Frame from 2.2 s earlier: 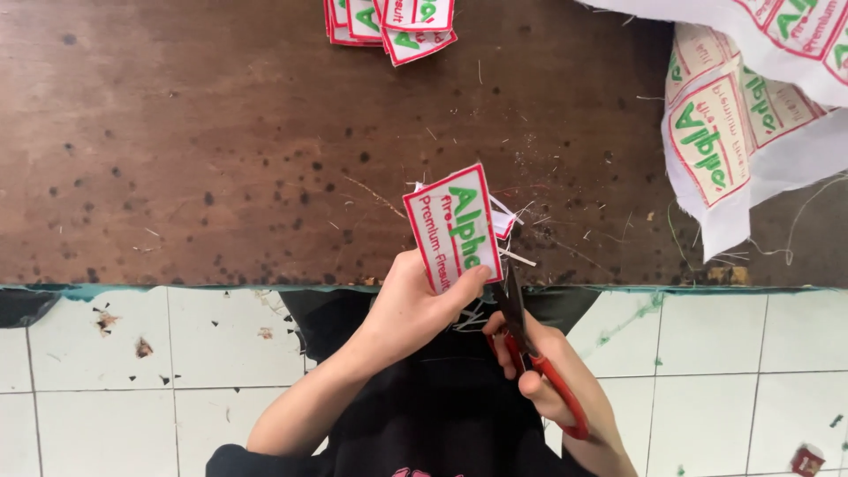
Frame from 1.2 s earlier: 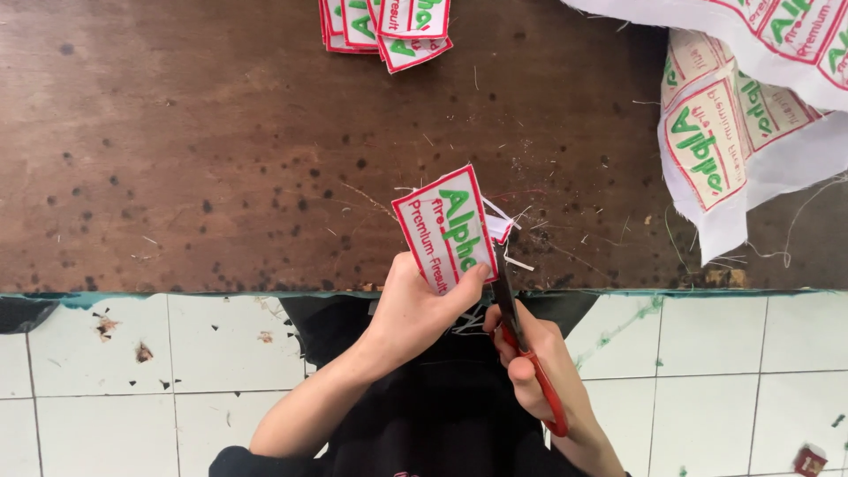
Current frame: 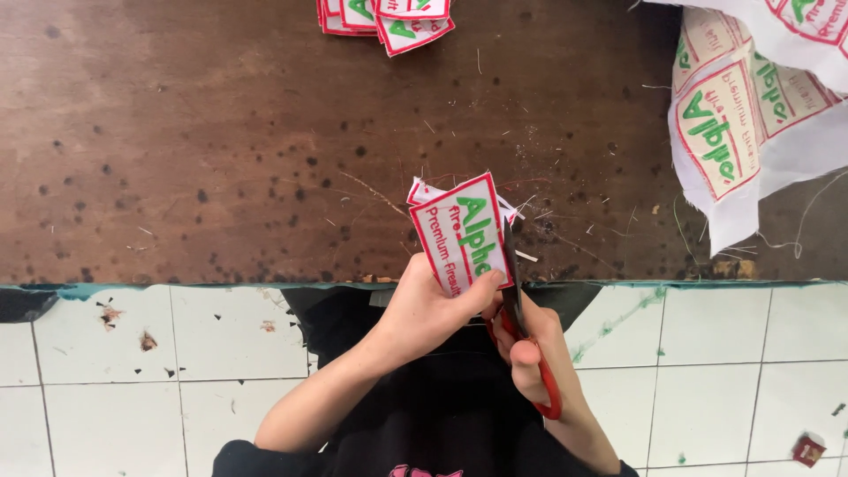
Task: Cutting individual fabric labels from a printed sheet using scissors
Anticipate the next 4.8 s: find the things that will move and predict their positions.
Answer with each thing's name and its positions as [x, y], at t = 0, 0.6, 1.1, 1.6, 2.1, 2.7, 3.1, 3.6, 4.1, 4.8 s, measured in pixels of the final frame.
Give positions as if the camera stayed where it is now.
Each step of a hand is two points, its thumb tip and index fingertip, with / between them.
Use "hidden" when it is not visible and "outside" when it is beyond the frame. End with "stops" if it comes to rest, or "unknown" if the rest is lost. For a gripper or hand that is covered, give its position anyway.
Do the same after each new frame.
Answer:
red-handled scissors: [522, 331] [524, 332] [525, 336] [521, 331] [524, 330] [524, 326] [530, 340] [537, 353] [536, 351] [530, 349]
single Alpha fabric label: [461, 238] [468, 258] [472, 268] [468, 270] [474, 283] [481, 298] [441, 277] [434, 292] [434, 289] [430, 286]
left hand: [496, 275]/[492, 289] [492, 254]/[480, 274] [494, 263]/[483, 281] [487, 258]/[478, 274] [492, 256]/[458, 277] [502, 276]/[464, 288] [460, 265]/[451, 259] [464, 271]/[419, 271] [464, 266]/[421, 266] [459, 266]/[422, 266]
right hand: [526, 352]/[474, 307] [530, 360]/[475, 273] [531, 364]/[470, 284] [521, 352]/[471, 292] [525, 354]/[474, 288] [531, 350]/[476, 289] [555, 370]/[489, 326] [555, 387]/[499, 348] [549, 386]/[499, 345] [530, 373]/[504, 351]

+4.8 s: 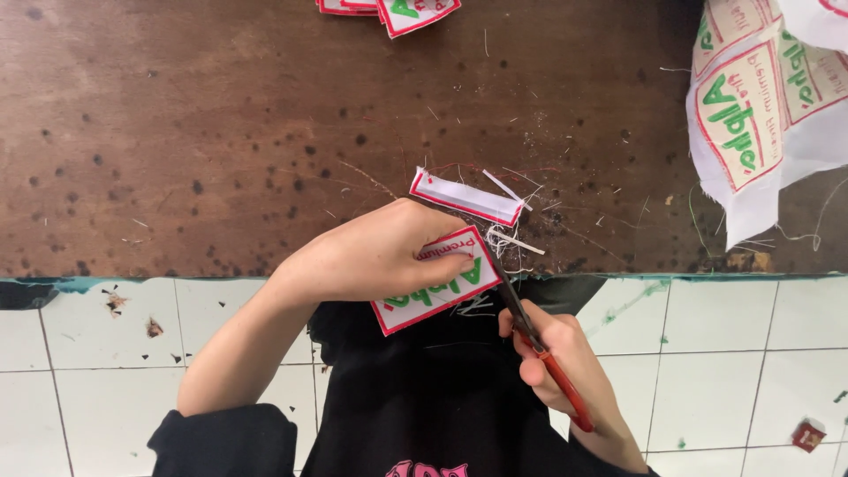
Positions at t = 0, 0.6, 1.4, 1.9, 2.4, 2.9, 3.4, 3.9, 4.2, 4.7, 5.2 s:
red-handled scissors: [535, 344] [530, 341] [532, 345] [532, 345] [536, 343] [530, 347] [532, 345] [529, 344] [534, 340] [538, 325] [548, 331]
single Alpha fabric label: [433, 281] [439, 290] [438, 289] [438, 290] [437, 290] [436, 292] [438, 292] [436, 292] [439, 290] [428, 221] [431, 63]
left hand: [463, 260]/[425, 260] [478, 271]/[431, 275] [470, 267]/[424, 271] [471, 267]/[422, 269] [471, 267]/[427, 272] [472, 270]/[423, 273] [474, 271]/[423, 272] [473, 271]/[424, 274] [473, 270]/[429, 273] [447, 182]/[421, 189] unknown
right hand: [536, 371]/[508, 345] [537, 369]/[501, 339] [539, 375]/[500, 340] [546, 380]/[493, 334] [553, 378]/[498, 332] [530, 378]/[498, 332] [550, 382]/[499, 342] [528, 374]/[500, 337] [543, 370]/[500, 334] [543, 351]/[501, 324] [559, 358]/[508, 331]

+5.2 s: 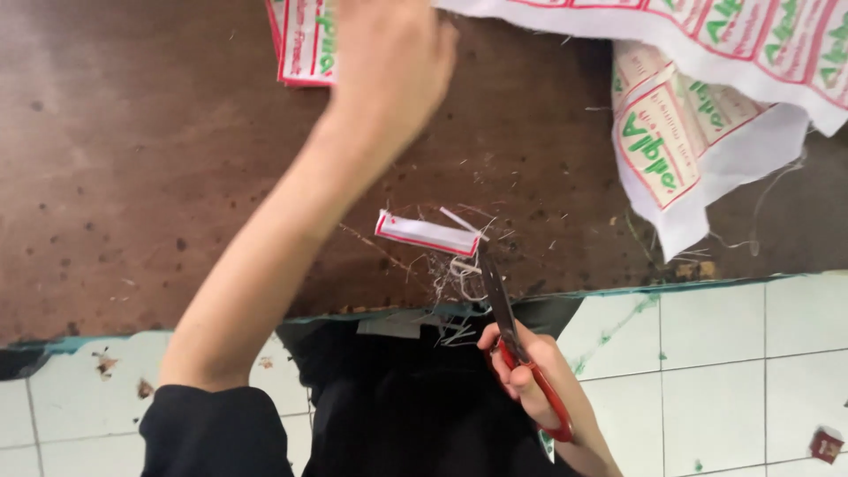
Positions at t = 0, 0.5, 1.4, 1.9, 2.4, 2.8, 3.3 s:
red-handled scissors: [514, 351] [550, 345] [563, 341] [606, 336] [616, 373] [630, 362] [627, 351]
single Alpha fabric label: [380, 123] [375, 7] outside hidden hidden hidden hidden
pile of cut labels: [311, 40] [326, 15] outside stops
white fabric sheet of printed labels: [716, 24] [716, 24] [716, 24] [716, 24] outside [657, 34] [434, 121]
clump of white threads and trimmings: [458, 274] [458, 274] [458, 274] [495, 325] [459, 348] stops
right hand: [520, 375]/[482, 355] [557, 365]/[508, 345] [569, 360]/[520, 343] [622, 354]/[562, 322] [620, 396]/[571, 353] [633, 370]/[583, 342] [636, 374]/[585, 326]

